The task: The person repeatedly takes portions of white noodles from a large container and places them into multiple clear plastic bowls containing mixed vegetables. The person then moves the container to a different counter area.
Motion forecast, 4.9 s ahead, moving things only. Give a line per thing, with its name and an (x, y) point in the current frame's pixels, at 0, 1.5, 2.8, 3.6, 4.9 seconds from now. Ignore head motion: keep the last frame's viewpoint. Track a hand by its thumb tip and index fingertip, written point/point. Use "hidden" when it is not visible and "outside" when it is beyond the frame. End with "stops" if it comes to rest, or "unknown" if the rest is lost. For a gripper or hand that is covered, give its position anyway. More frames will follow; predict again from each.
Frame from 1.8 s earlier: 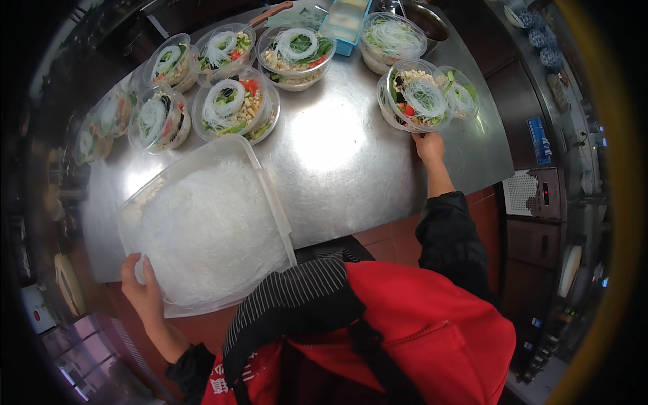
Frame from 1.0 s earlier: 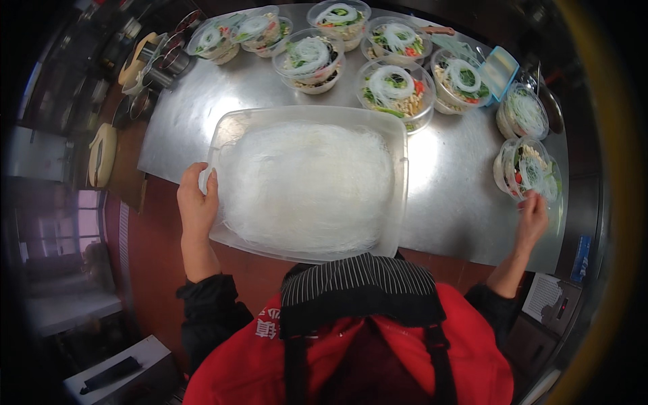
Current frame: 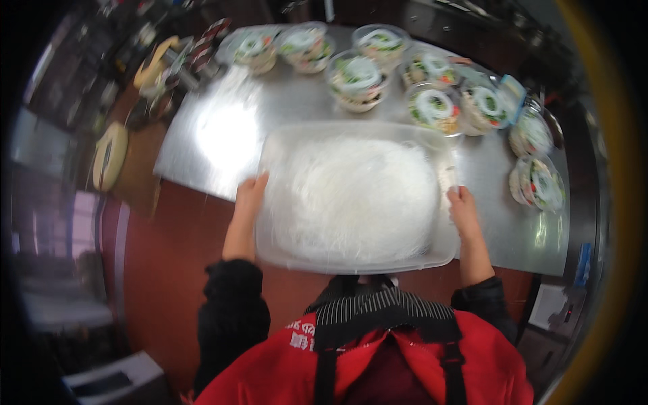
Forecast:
large clear plastic tub of white noodles: (357, 197) (550, 327) (597, 245) (603, 214) (600, 212)
stainless steel fridge door: hidden (603, 273) (603, 273) hidden (587, 216)
left hand: (267, 175)/(262, 192) (567, 280)/(564, 276) (596, 209)/(593, 206) (598, 177)/(596, 175) (604, 178)/(602, 177)
right hand: (450, 193)/(447, 193) (525, 378)/(522, 378) (596, 281)/(594, 282) (606, 246)/(603, 248) (578, 204)/(580, 199)

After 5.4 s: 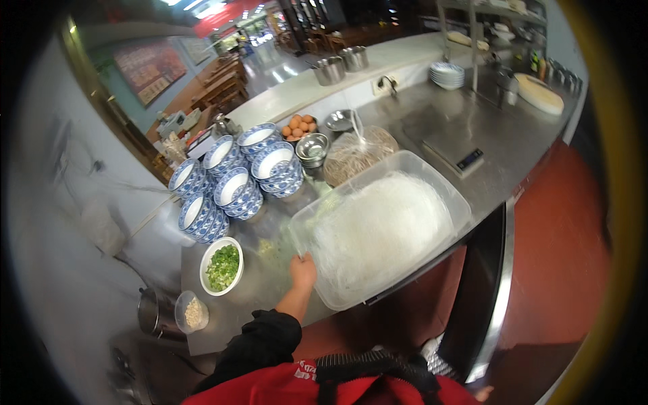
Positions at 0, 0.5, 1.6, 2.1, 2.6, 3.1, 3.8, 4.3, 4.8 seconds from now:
large clear plastic tub of white noodles: (381, 230) (375, 234) (468, 296) (495, 305) (446, 315) (439, 311) (471, 300) hidden hidden
stainless steel fridge door: (478, 294) (512, 245) stops
left hand: (307, 254)/(303, 257) (300, 255)/(300, 253) (395, 293)/(393, 288) (435, 321)/(429, 316) (387, 311)/(382, 308) (394, 292)/(389, 292) (434, 240)/(427, 235) (420, 315)/(413, 308) (417, 353)/(408, 350)
right hand: (482, 363)/(479, 366) (450, 178)/(459, 174) (533, 284)/(529, 288) (555, 283)/(554, 291) (498, 309)/(501, 317) (481, 324)/(481, 331) (458, 314)/(457, 316) (445, 288)/(446, 289) (434, 315)/(435, 315)

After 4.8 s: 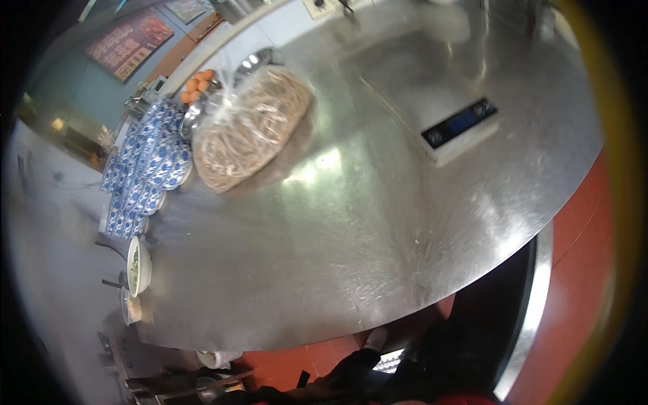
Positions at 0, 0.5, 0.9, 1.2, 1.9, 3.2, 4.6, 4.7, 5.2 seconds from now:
stainless steel fridge door: (501, 319) (480, 349) (466, 398) (456, 397) outside (459, 360) (525, 333) (532, 330) hidden
left hand: (345, 387)/(343, 376) (325, 388)/(334, 377) (310, 387)/(321, 376) (338, 374)/(346, 360) outside outside/(471, 388) (480, 399)/(500, 387) (489, 398)/(508, 385) unknown
right hand: (396, 331)/(401, 329) (387, 389)/(394, 378) outside outside outside unknown

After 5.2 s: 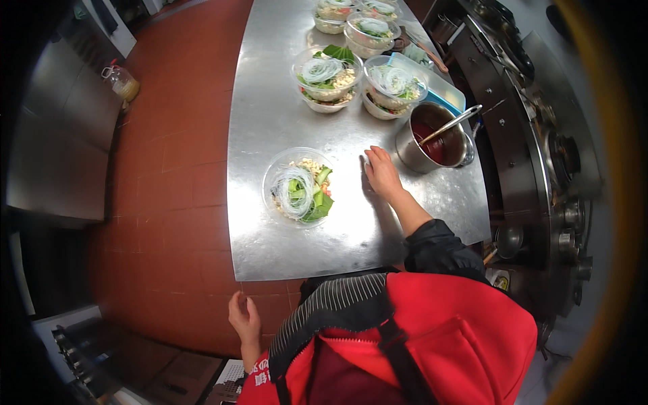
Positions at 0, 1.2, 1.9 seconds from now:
left hand: (248, 301)/(239, 293) (291, 262)/(287, 257) (299, 251)/(296, 248)
right hand: (370, 164)/(369, 152) (362, 168)/(359, 166) (449, 155)/(449, 161)

